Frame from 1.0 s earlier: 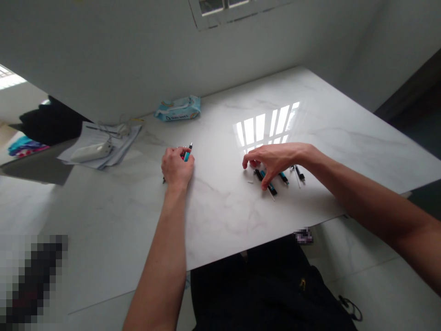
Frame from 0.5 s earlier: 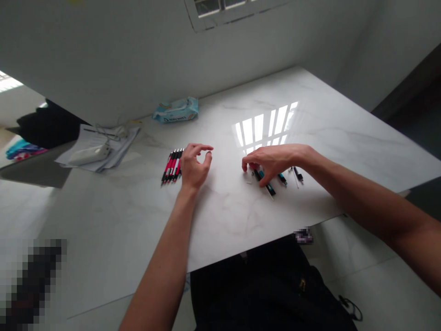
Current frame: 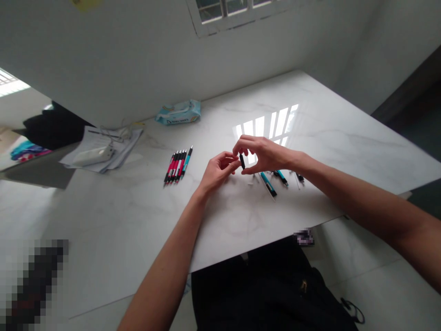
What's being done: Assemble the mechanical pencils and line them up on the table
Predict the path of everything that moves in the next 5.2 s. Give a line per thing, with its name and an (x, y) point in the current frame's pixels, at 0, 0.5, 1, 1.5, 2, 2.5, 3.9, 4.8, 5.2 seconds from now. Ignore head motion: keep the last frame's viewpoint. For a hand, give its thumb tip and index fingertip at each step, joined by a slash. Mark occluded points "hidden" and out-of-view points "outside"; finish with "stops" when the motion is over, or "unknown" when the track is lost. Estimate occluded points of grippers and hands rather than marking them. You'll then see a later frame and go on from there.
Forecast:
black pencil grip section: (242, 161) (232, 153) (226, 150) (227, 151) (232, 154) (234, 158) stops
small silver cone tip: hidden hidden hidden (246, 162) (245, 154) (243, 147) (241, 155) stops
left hand: (244, 163)/(238, 161) (236, 158)/(232, 158) (230, 154)/(225, 155) (232, 156)/(227, 156) (234, 159)/(231, 158) (236, 163)/(238, 155) (238, 162)/(236, 159) stops
right hand: (244, 170)/(238, 159) (245, 172)/(237, 148) (253, 174)/(251, 171) (247, 162)/(246, 165) (245, 153)/(244, 155) (245, 150)/(242, 150) (242, 156)/(240, 154) stops

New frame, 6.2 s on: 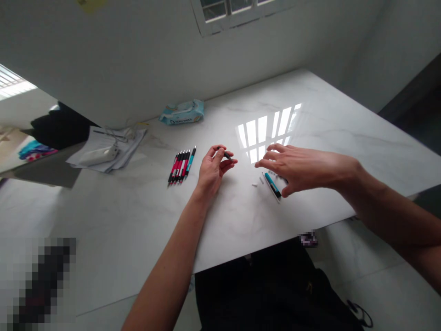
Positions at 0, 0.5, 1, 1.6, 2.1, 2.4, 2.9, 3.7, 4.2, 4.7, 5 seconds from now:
teal pencil barrel: (273, 186) (273, 186) (273, 190) (233, 164) (228, 159) (228, 159) (239, 159) (237, 160) (231, 157) (232, 157) (236, 158)
black pencil grip section: (227, 155) (228, 159) (234, 163) hidden hidden hidden hidden hidden hidden hidden hidden
thin white refill tube: (271, 190) (271, 190) (271, 190) (271, 190) (271, 190) (271, 190) (271, 190) (271, 190) (268, 194) (254, 180) (253, 143)
small white plastic insert: (254, 185) (254, 185) (254, 185) (254, 185) (254, 185) (252, 183) (245, 153) hidden hidden hidden hidden
left hand: (226, 146)/(223, 151) (230, 151)/(226, 153) (237, 153)/(234, 154) (235, 156)/(235, 155) (232, 152)/(232, 149) (233, 154)/(232, 150) (243, 161)/(242, 159) (242, 158)/(240, 154) (237, 155)/(233, 150) (236, 154)/(233, 150) (241, 157)/(238, 153)
right hand: (278, 195)/(255, 171) (276, 197)/(258, 185) (279, 194)/(262, 183) (242, 174)/(223, 156) (260, 183)/(257, 180) (254, 184)/(255, 185) (245, 156)/(246, 155) (252, 167)/(254, 161) (268, 183)/(266, 190) (255, 178)/(256, 179) (251, 147)/(244, 146)

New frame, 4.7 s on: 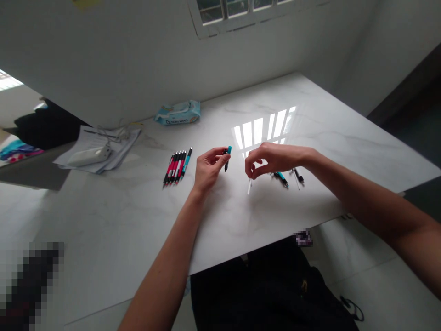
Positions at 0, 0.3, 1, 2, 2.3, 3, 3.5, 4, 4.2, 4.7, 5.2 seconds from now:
teal pencil barrel: (228, 157) (232, 158) (234, 158) (235, 157) (235, 158) (223, 155) (228, 158) (232, 161) (232, 161) (237, 163) hidden
thin white refill tube: (250, 180) (249, 143) (247, 136) (248, 137) (250, 133) (221, 134) (236, 147) (241, 152) (242, 152) (244, 159) (252, 156)
small metal spring: (245, 184) (245, 184) (245, 184) (245, 184) (245, 184) (243, 183) (247, 143) (248, 143) (248, 144) hidden hidden
left hand: (232, 155)/(230, 151) (237, 158)/(235, 154) (237, 160)/(236, 156) (239, 160)/(237, 156) (238, 161)/(236, 157) (226, 151)/(222, 147) (231, 160)/(230, 158) (234, 164)/(233, 163) (234, 165)/(233, 163) (237, 166)/(240, 163) (244, 165)/(243, 163)
right hand: (251, 179)/(252, 180) (247, 148)/(241, 147) (247, 134)/(246, 135) (244, 141)/(243, 140) (247, 133)/(246, 133) (247, 184)/(243, 187) (249, 149)/(247, 148) (250, 145)/(247, 141) (250, 148)/(247, 144) (249, 158)/(245, 156) (242, 164)/(245, 164)

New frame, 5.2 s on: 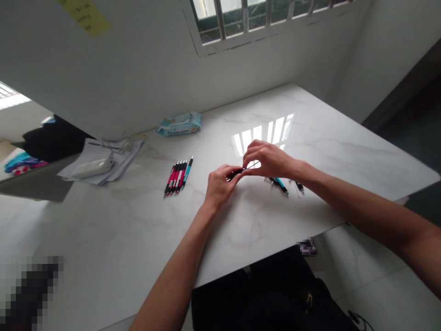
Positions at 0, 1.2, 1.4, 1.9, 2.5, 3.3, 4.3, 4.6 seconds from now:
teal pencil barrel: hidden (241, 171) (239, 168) (233, 166) (225, 166) (226, 171) (231, 175) (230, 174)
black pencil grip section: (236, 172) (239, 161) (238, 158) (242, 144) (262, 147) (252, 154) (245, 165) (245, 166)
thin white refill tube: (252, 165) (247, 162) (246, 161) (241, 156) (234, 157) (239, 162) hidden hidden
small silver cone tip: hidden hidden (230, 161) (233, 147) hidden hidden hidden hidden
left hand: (245, 173)/(244, 171) (241, 173)/(239, 161) (239, 171)/(238, 164) (236, 168)/(236, 164) (226, 168)/(228, 164) (228, 173)/(231, 170) (236, 174)/(239, 172) (237, 174)/(239, 171)
right hand: (243, 173)/(246, 172) (247, 159)/(244, 161) (246, 158)/(246, 157) (249, 145)/(252, 140) (250, 139)/(248, 142) (250, 157)/(248, 152) (247, 168)/(244, 165) (244, 165)/(244, 167)

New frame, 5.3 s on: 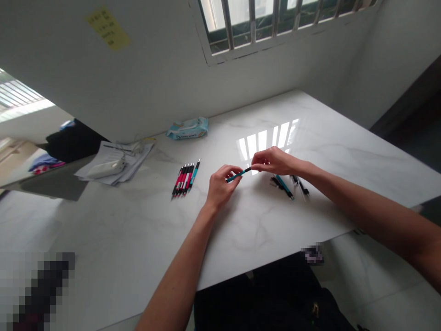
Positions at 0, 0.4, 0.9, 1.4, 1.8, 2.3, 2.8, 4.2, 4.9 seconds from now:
teal pencil barrel: (235, 177) (235, 176) (235, 176) (235, 176) (235, 176) (232, 176) (231, 170) (201, 171) (202, 175)
black pencil grip section: (247, 169) (248, 169) (248, 169) (247, 169) (247, 170) (245, 170) (242, 161) (204, 164) (205, 165)
black pencil grip section: (275, 181) (275, 181) (275, 181) (275, 181) (275, 181) (275, 181) (275, 181) (275, 181) (248, 174)
small silver cone tip: hidden hidden hidden hidden hidden hidden (247, 158) (206, 159) (206, 160)
left hand: (240, 176)/(243, 174) (240, 176)/(243, 173) (241, 176)/(243, 173) (241, 176)/(243, 173) (241, 175)/(243, 173) (238, 177)/(242, 170) (232, 172)/(238, 163) (202, 172)/(204, 165) (255, 178)/(248, 174)
right hand: (251, 169)/(255, 170) (252, 171)/(252, 168) (251, 167)/(255, 168) (252, 171)/(254, 169) (251, 169)/(255, 170) (249, 170)/(252, 170) (255, 165)/(251, 152) (284, 186)/(260, 177) (248, 183)/(237, 172)

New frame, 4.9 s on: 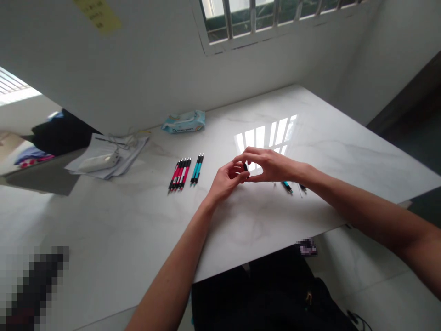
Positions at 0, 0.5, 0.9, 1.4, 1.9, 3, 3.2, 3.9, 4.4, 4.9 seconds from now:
black pencil grip section: (245, 168) (239, 167) (239, 167) (242, 167) (243, 167) (241, 168) (241, 169) (240, 167) (226, 159) (232, 161)
small silver cone tip: hidden (269, 172) (266, 175) (246, 164) (246, 166) (246, 166) (246, 167) (244, 166) hidden hidden
left hand: (252, 173)/(246, 169) (243, 171)/(240, 165) (243, 171)/(242, 165) (245, 171)/(244, 168) (246, 171)/(245, 167) (246, 170)/(241, 169) (246, 170)/(242, 169) (246, 169)/(241, 167) (236, 158)/(234, 162) (241, 162)/(239, 164)
right hand: (246, 178)/(234, 167) (262, 165)/(263, 163) (269, 178)/(269, 177) (247, 167)/(246, 165) (246, 170)/(246, 166) (246, 169)/(247, 169) (246, 167)/(251, 173) (244, 166)/(249, 175) (276, 177)/(260, 158) (290, 193)/(266, 171)

